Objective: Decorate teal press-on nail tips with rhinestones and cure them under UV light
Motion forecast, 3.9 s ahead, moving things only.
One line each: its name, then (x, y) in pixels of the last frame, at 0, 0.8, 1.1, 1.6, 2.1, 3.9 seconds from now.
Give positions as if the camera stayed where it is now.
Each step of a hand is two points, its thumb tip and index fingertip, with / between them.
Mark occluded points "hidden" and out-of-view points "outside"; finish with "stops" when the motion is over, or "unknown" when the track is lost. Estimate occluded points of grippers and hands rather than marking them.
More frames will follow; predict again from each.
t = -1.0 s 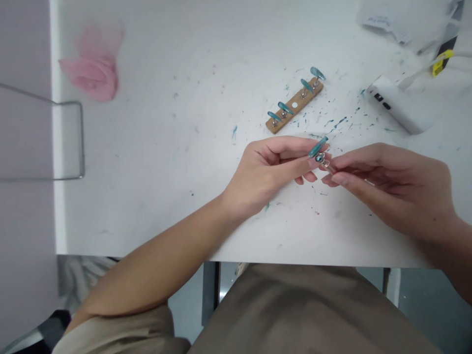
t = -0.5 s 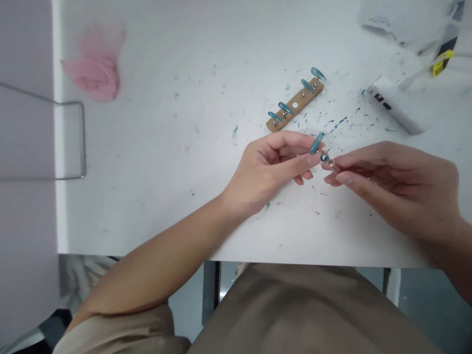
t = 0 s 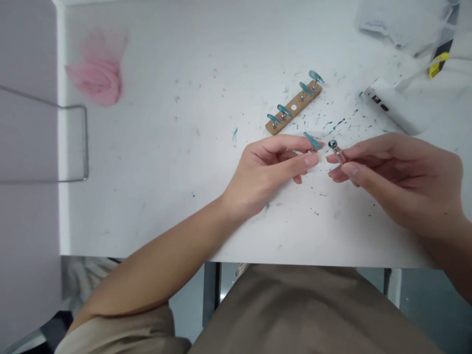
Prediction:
teal press-on nail tip on small metal stand: (313, 142) (312, 154) (312, 156) (311, 155) (311, 155) (303, 141)
rose-gold metal nail wand with ball tip: (341, 157) (340, 166) (338, 168) (340, 171) (340, 168) hidden
left hand: (326, 159)/(314, 151) (328, 165)/(325, 151) (327, 167)/(323, 151) (331, 166)/(325, 152) (330, 166)/(324, 151) (319, 153)/(314, 145)
right hand: (342, 171)/(341, 160) (341, 177)/(336, 167) stops

